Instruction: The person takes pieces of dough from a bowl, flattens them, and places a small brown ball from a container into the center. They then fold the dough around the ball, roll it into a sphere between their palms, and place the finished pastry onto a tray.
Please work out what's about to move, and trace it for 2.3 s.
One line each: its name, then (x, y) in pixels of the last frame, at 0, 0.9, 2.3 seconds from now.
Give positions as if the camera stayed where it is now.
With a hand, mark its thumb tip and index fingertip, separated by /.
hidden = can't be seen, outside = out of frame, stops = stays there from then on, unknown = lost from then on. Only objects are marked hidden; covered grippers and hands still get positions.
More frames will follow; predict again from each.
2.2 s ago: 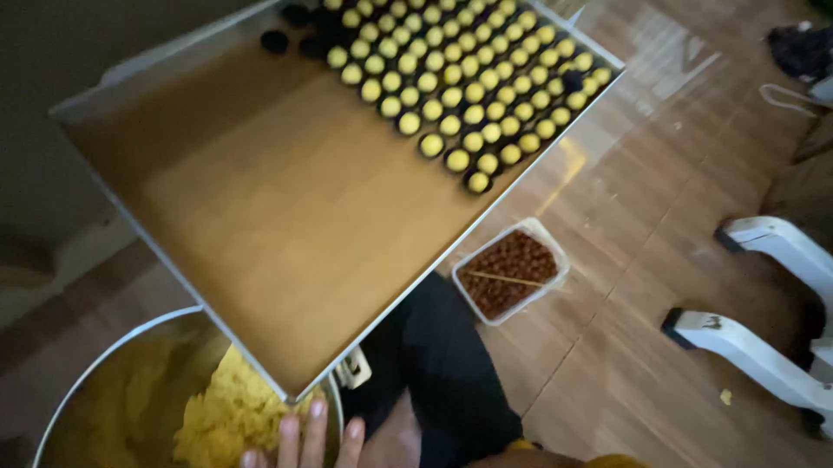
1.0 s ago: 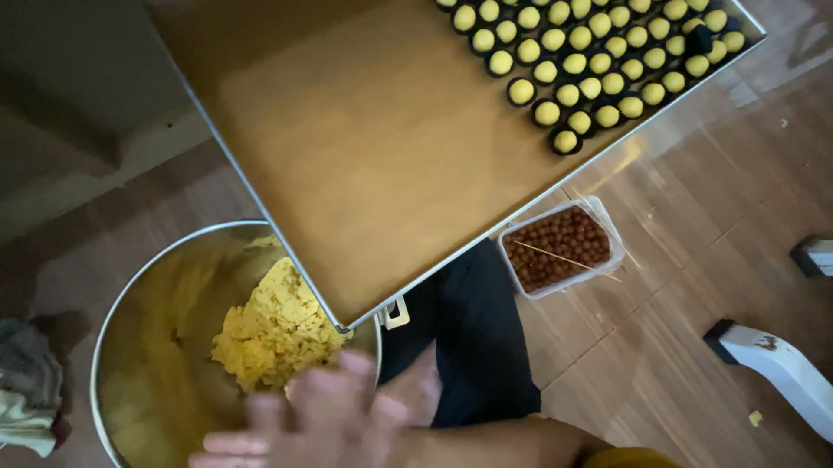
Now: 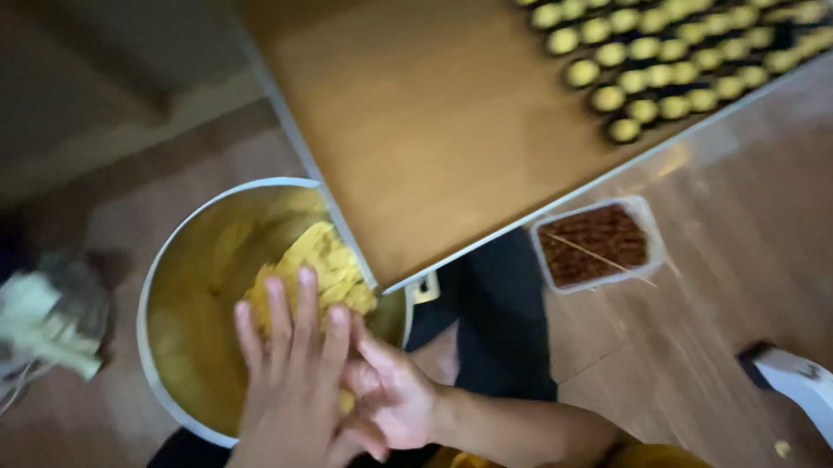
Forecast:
yellow dough ball: (398, 312) hidden outside
right hand: (367, 315)/(285, 334) (352, 325)/(272, 376) outside

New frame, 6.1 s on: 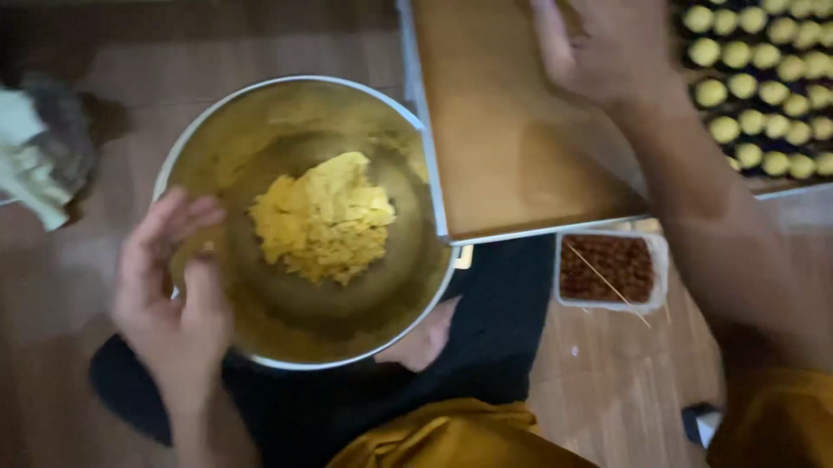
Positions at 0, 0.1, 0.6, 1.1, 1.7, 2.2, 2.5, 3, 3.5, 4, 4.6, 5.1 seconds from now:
piece of yellow dough: hidden hidden hidden hidden hidden (249, 193) (249, 226) (295, 221) (298, 221) (300, 222) (281, 252) (244, 269)
left hand: (217, 267)/(213, 215) (174, 258)/(154, 214) (193, 256)/(155, 203) (151, 266)/(125, 216) (145, 269)/(147, 218) (126, 263)/(110, 213) (151, 235)/(147, 191) (287, 255)/(271, 226) (294, 255)/(271, 228) (256, 242)/(244, 223) (232, 197)/(291, 165) (235, 225)/(233, 166)
right hand: (547, 16)/(533, 6) (509, 55)/(484, 38) (297, 213)/(296, 211) (311, 189)/(311, 185) (292, 222)/(289, 209) (259, 207)/(257, 187) (262, 222)/(250, 212) (303, 230)/(301, 204) (305, 230)/(301, 205) (307, 233)/(299, 209) (299, 249)/(285, 235) (291, 258)/(264, 243)

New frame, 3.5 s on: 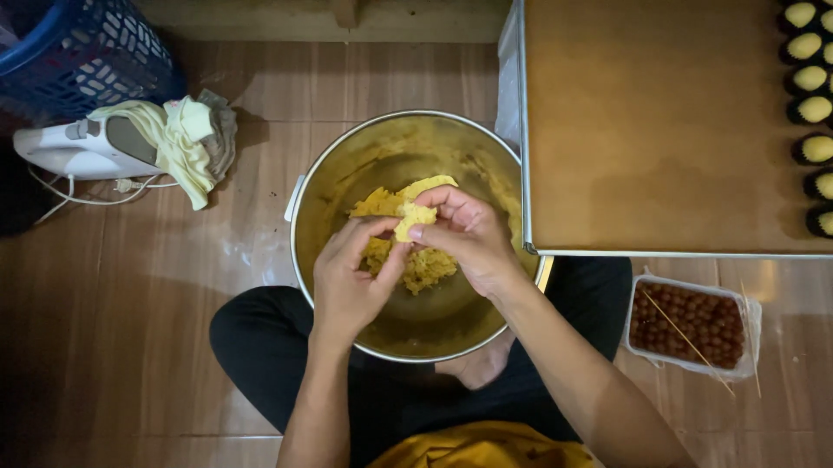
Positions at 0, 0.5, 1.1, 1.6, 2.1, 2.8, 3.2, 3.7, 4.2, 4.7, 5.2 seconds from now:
piece of yellow dough: (414, 221) (414, 223) (397, 245) (365, 254) (359, 256) (355, 257) (357, 260) stops
left hand: (408, 248)/(395, 222) (381, 232)/(375, 216) (374, 193)/(418, 175) (368, 216)/(370, 171) (359, 238)/(354, 168) (355, 238)/(346, 174) (357, 240)/(349, 184) (357, 241)/(350, 199) (354, 240)/(348, 202) (354, 237)/(347, 204) (349, 230)/(349, 203)
right hand: (416, 230)/(416, 209) (418, 232)/(414, 212) (408, 245)/(399, 232) (404, 250)/(387, 234) (412, 234)/(406, 237) (400, 251)/(401, 241) (411, 237)/(403, 237) (405, 253)/(411, 246) (429, 246)/(417, 255) (426, 235)/(418, 244) (414, 238)/(408, 237)

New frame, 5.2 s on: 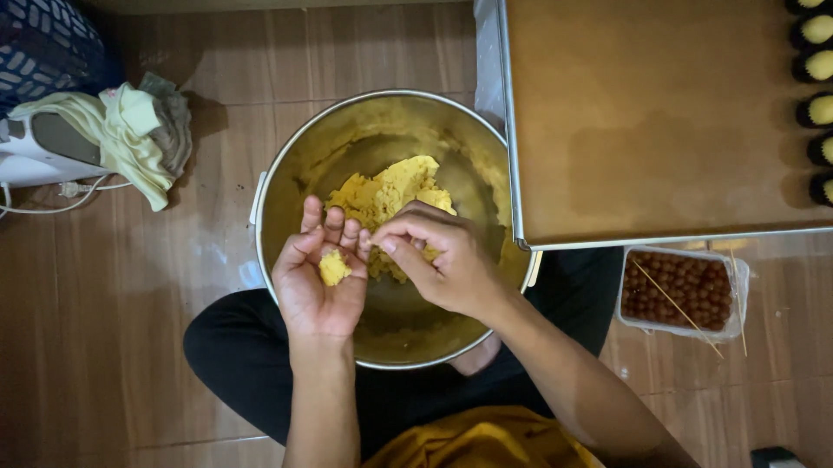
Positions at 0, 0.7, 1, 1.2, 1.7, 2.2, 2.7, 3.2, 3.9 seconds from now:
piece of yellow dough: (333, 268) (394, 293) (433, 309) (447, 307) hidden hidden hidden (378, 288) hidden
left hand: (315, 234)/(313, 203) (370, 267)/(356, 210) (389, 334)/(380, 191) (475, 369)/(432, 202) (505, 429)/(529, 286) (504, 436)/(530, 287) (425, 412)/(426, 190) (280, 319)/(339, 170) (504, 437)/(519, 267)
right hand: (387, 241)/(380, 240) (450, 254)/(406, 173) (490, 243)/(409, 193) (495, 233)/(408, 199) (498, 239)/(391, 197) (499, 364)/(437, 202) (464, 325)/(448, 183) (457, 217)/(416, 153) (472, 281)/(409, 163)

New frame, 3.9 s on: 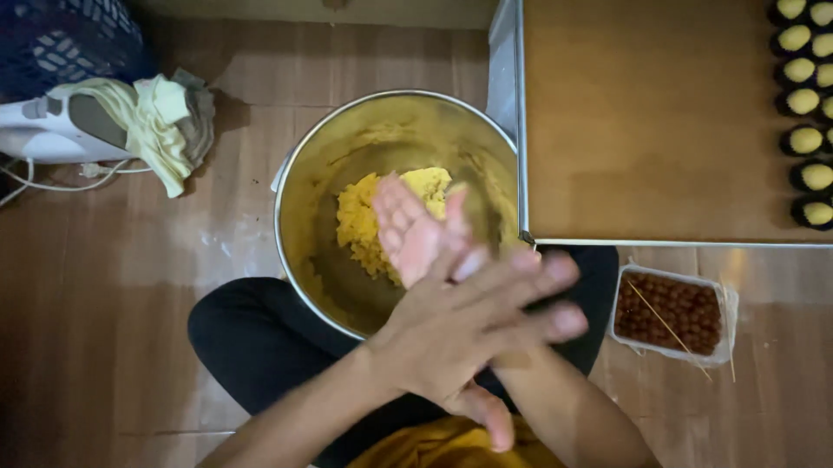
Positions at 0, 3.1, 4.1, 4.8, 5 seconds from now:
thin wooden skewer: (669, 330) (669, 330) (646, 305) (663, 305) (658, 305)
left hand: (508, 410)/(532, 254) (325, 223)/(360, 203) (339, 247)/(396, 227) (338, 249)/(383, 244) (341, 249)/(384, 246)
right hand: (490, 261)/(438, 159) (425, 264)/(445, 204) (665, 320)/(670, 314) (686, 333)/(688, 328) (684, 334)/(682, 327)

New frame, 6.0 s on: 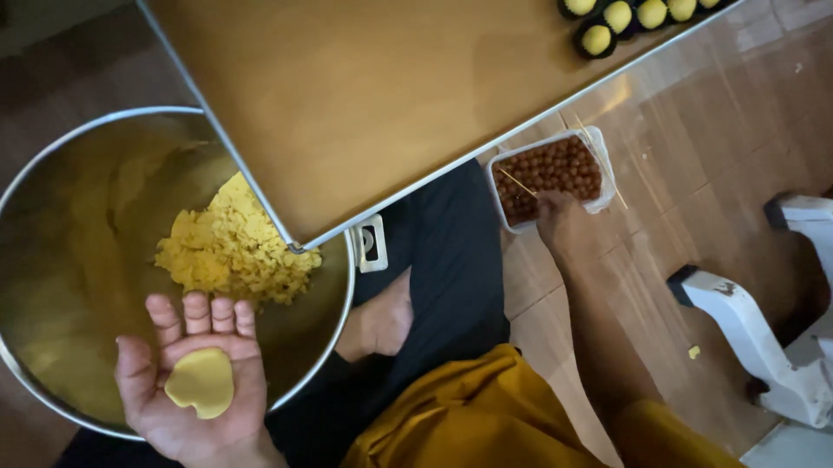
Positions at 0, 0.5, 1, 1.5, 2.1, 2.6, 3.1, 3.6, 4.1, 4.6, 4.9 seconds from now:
piece of yellow dough: (202, 382) (203, 387) (205, 385) (187, 388) (181, 409) (199, 412) (198, 412) (196, 412) (162, 416) (174, 404) (180, 403)
thin wooden skewer: (519, 183) (519, 184) (520, 184) (561, 210) (288, 350) (294, 347) (301, 342) (327, 324) (551, 175) (531, 178) (510, 190)
small brown filling ball: hidden hidden hidden (533, 191) (188, 393) hidden hidden hidden (158, 405) (175, 395) (182, 394)
left hand: (123, 349)/(164, 324) (126, 355)/(166, 330) (131, 350)/(169, 326) (97, 353)/(148, 300) (135, 382)/(152, 275) (201, 377)/(146, 282) (207, 377)/(141, 283) (199, 373)/(139, 285) (137, 384)/(131, 300) (73, 387)/(125, 300) (76, 382)/(130, 292)
right hand: (543, 200)/(541, 194) (538, 201)/(536, 193) (544, 203)/(540, 196) (578, 230)/(571, 230) (327, 344)/(308, 336) (326, 342)/(303, 337) (327, 341)/(307, 332) (360, 320)/(344, 311) (557, 208)/(558, 211) (550, 194)/(550, 191) (534, 201)/(532, 189)

